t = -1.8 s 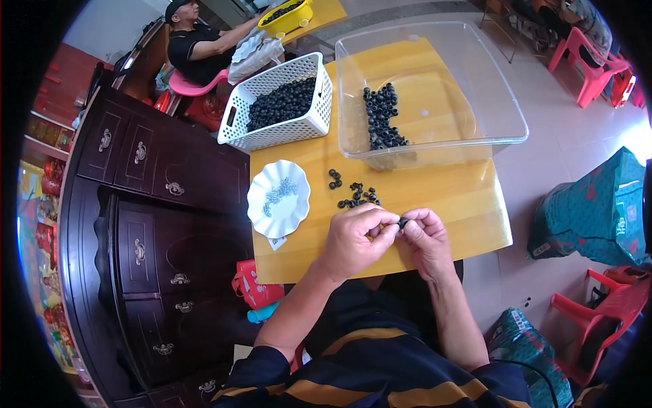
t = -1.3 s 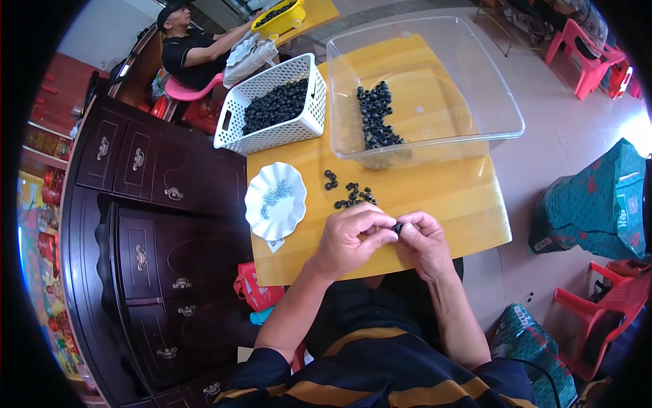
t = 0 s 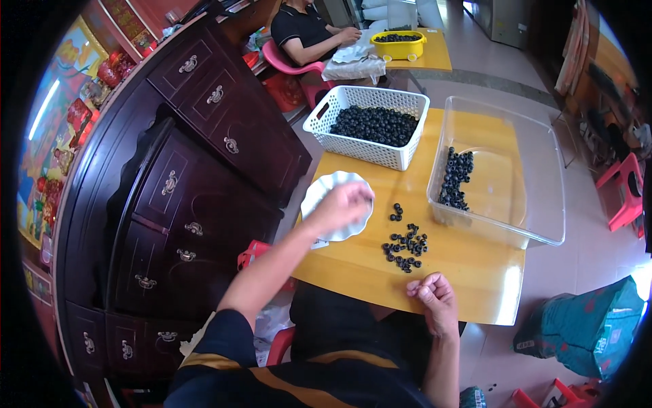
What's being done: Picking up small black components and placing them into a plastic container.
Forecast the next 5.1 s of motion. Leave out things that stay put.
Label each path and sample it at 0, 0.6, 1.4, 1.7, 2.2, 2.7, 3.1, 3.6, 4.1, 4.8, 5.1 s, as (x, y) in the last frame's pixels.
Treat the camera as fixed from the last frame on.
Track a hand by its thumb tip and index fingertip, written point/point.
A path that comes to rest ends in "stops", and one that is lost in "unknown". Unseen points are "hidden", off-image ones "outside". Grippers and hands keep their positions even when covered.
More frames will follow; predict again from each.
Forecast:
bunch of tiny clear plastic parts: hidden (343, 198) (352, 204) (350, 205) (381, 224) (418, 248) stops
left hand: (370, 208)/(374, 200) (341, 208)/(338, 190) (345, 206)/(346, 202) (344, 206)/(346, 203) (405, 241)/(406, 239) (415, 247)/(417, 243) (407, 243)/(410, 237) (395, 280)/(402, 271) (378, 288)/(382, 284) stops
right hand: (422, 288)/(425, 287) (421, 284)/(423, 284) (392, 276)/(407, 247) (402, 285)/(421, 258) (434, 280)/(446, 260) (435, 280)/(444, 262) (433, 281)/(442, 263) (405, 287)/(397, 283) (391, 289)/(381, 289) (444, 281)/(443, 271) (441, 278)/(441, 271)

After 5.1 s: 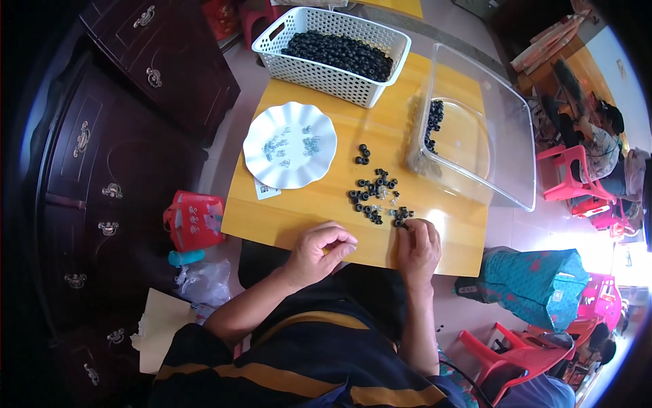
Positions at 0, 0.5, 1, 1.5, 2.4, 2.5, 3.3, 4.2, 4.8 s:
small black round component: hidden (401, 250) (400, 252) (398, 250) (395, 247) (395, 247) (376, 248) (360, 265) hidden
left hand: (351, 247)/(351, 243) (379, 251)/(379, 249) (395, 253)/(395, 249) (391, 258)/(405, 247) (372, 228)/(375, 223) (372, 228)/(375, 223) (367, 249)/(372, 244) (359, 273)/(363, 263) (343, 96)/(350, 78)
right hand: (408, 230)/(411, 223) (399, 254)/(406, 244) (402, 255)/(404, 245) (400, 254)/(398, 246) (401, 249)/(398, 240) (401, 249)/(398, 239) (385, 248)/(382, 241) (367, 261)/(373, 259) (377, 244)/(377, 244)

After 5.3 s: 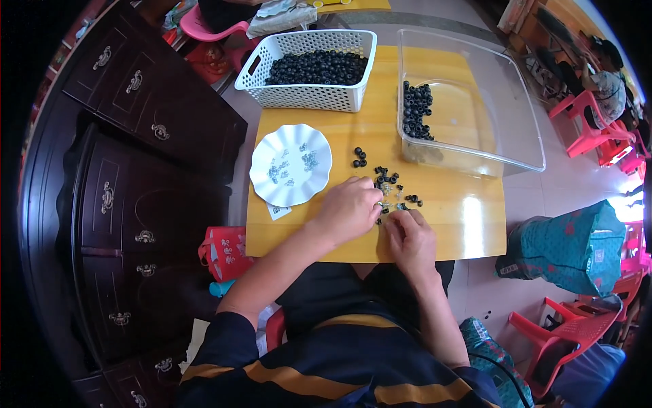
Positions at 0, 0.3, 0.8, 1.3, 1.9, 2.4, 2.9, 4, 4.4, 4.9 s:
small black round component: hidden hidden (408, 211) (414, 227) (399, 239) (396, 235) (391, 234) (400, 238) (401, 242) (420, 233)
tiny black insert: (379, 221) (379, 221) (379, 221) (379, 221) (379, 221) (379, 221) (379, 221) (379, 221) (379, 221) (376, 242)
left hand: (378, 205)/(376, 203) (379, 202)/(374, 202) (380, 202)/(374, 204) (380, 223)/(379, 221) (390, 240)/(391, 236) (384, 239)/(386, 233) (382, 235)/(383, 229) (378, 218)/(377, 212) (375, 243)/(375, 239) (379, 246)/(380, 241)
right hand: (391, 224)/(394, 219) (405, 224)/(409, 219) (409, 219)/(417, 210) (411, 232)/(417, 226) (403, 244)/(403, 233) (405, 235)/(396, 228) (399, 230)/(393, 229) (409, 234)/(401, 234) (411, 238)/(406, 234) (428, 234)/(424, 228)

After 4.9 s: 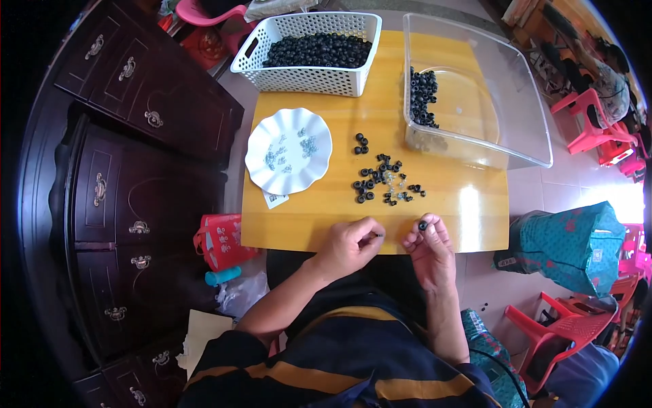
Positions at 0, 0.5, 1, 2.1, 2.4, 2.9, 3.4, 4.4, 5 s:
small black round component: (423, 225) (395, 231) (385, 235) (340, 192) hidden hidden hidden hidden hidden
small black round component: hidden hidden hidden hidden hidden (379, 217) (405, 221) (420, 216) (423, 216)
left hand: (379, 238)/(381, 232) (375, 236)/(376, 230) (377, 241)/(375, 234) (341, 201)/(345, 189) (307, 62)/(305, 43) (364, 191)/(365, 185) (326, 202)/(327, 191) (350, 201)/(351, 189) (352, 199)/(354, 189)
right hand: (431, 226)/(426, 220) (403, 231)/(400, 225) (394, 235)/(392, 229) (372, 217)/(378, 210) (365, 199)/(370, 191) (377, 222)/(383, 217) (403, 227)/(408, 218) (419, 223)/(419, 211) (422, 221)/(422, 209)

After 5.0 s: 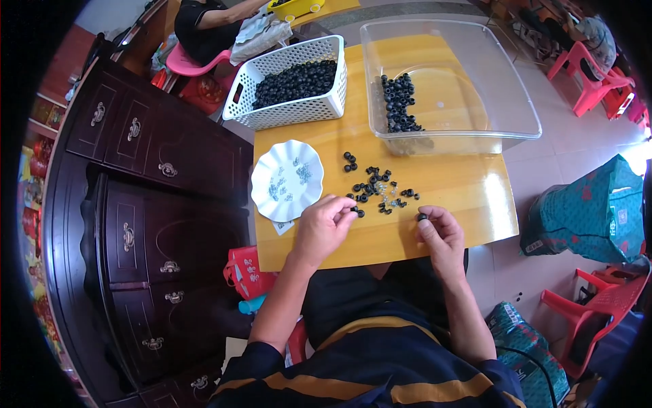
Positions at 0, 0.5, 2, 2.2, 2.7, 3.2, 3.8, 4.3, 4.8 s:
small black round component: (422, 217) (424, 217) hidden (389, 263) (387, 266) (381, 268) (374, 271) (377, 275) (383, 269)
left hand: (351, 214)/(351, 204) (392, 204)/(389, 203) (367, 240)/(368, 235) (378, 266)/(381, 264) (370, 268)/(372, 265) (370, 276)/(369, 273) (366, 271)/(368, 268) (372, 279)/(371, 277) (375, 278)/(372, 273)
right hand: (422, 223)/(420, 211) (423, 223)/(423, 211) (407, 255)/(402, 244) (394, 260)/(390, 252) (390, 266)/(383, 260) (373, 270)/(368, 263) (381, 274)/(371, 264) (385, 273)/(378, 265) (382, 276)/(377, 271)

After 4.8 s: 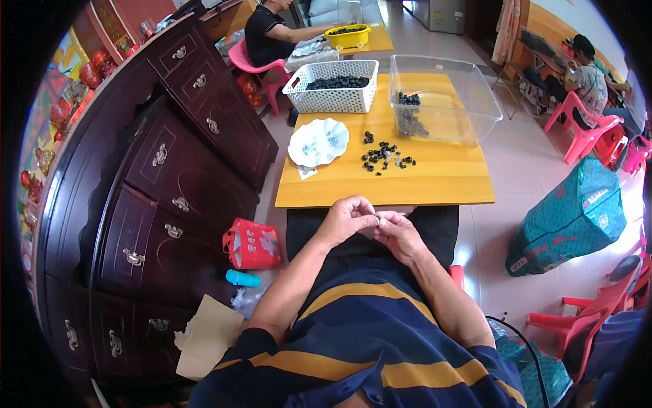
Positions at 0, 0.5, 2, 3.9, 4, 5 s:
small black round component: (383, 214) (388, 211) (379, 216) (329, 83) (329, 83) hidden
left hand: (375, 219)/(373, 215) (377, 176)/(377, 169) (376, 220)/(372, 215) (333, 93)/(332, 87) (333, 86)/(329, 79) (402, 171)/(398, 171)
right hand: (381, 220)/(377, 217) (395, 211)/(388, 208) (384, 215)/(383, 215) (394, 202)/(394, 199) (396, 198)/(396, 195) (414, 177)/(414, 177)

